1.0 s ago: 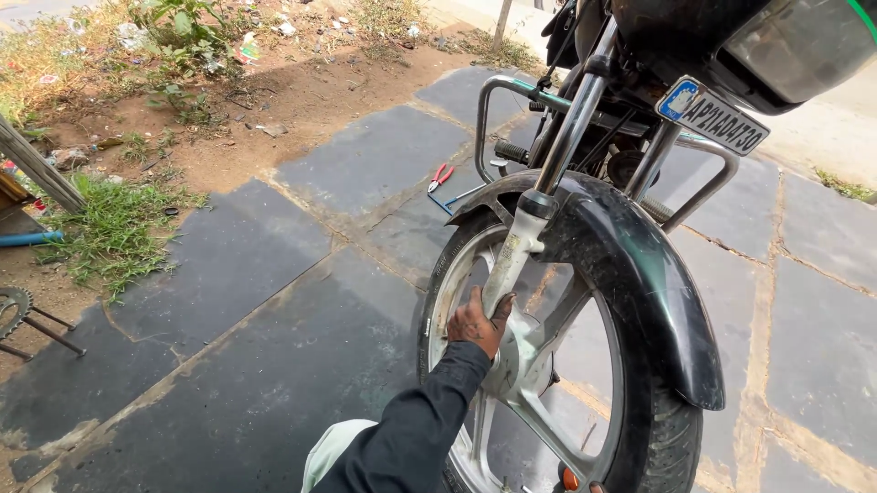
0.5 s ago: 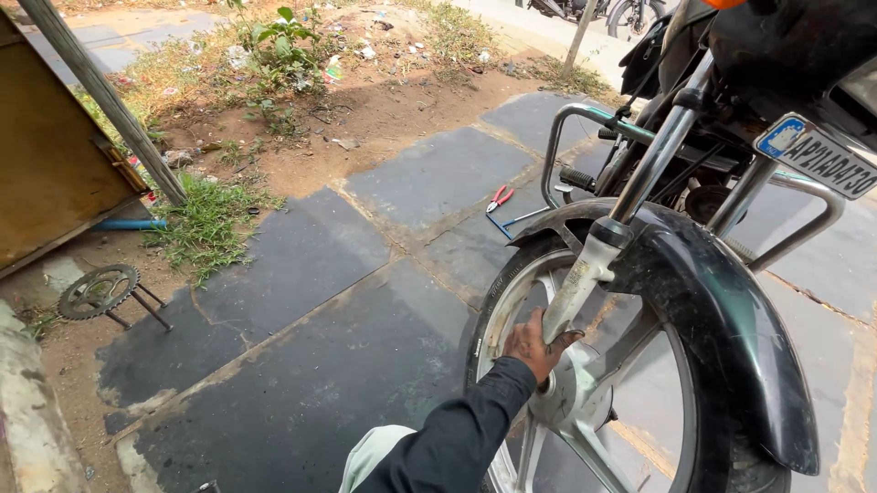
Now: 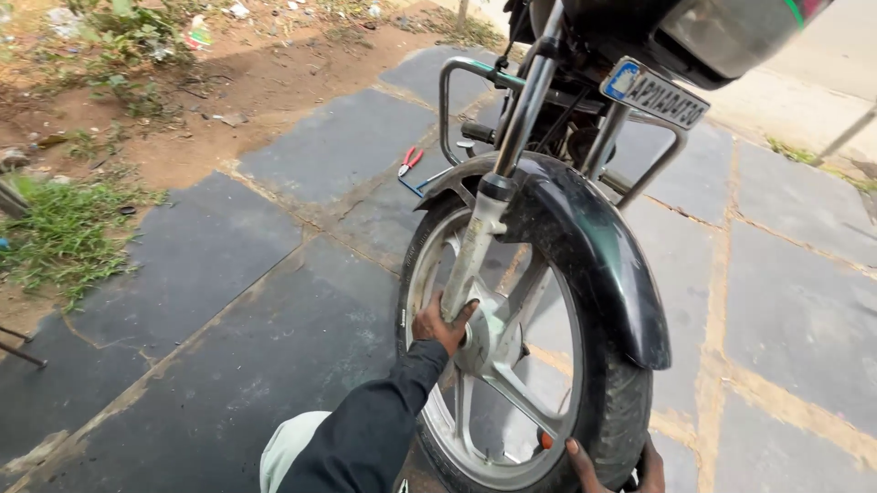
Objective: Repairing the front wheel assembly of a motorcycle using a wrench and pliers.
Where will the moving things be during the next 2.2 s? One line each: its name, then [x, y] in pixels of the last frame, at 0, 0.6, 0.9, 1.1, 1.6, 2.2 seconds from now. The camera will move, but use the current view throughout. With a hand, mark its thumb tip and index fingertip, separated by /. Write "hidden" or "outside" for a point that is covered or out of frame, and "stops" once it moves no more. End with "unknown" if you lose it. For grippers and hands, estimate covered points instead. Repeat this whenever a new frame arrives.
motorcycle front wheel with silver spokes: [496, 342] [530, 353] [544, 357] [543, 357] [542, 345] [519, 337]
right hand: [583, 446]/[644, 436] [586, 444]/[640, 428] [594, 447]/[650, 431] [592, 449]/[650, 438] [594, 441]/[648, 429] [594, 432]/[652, 420]

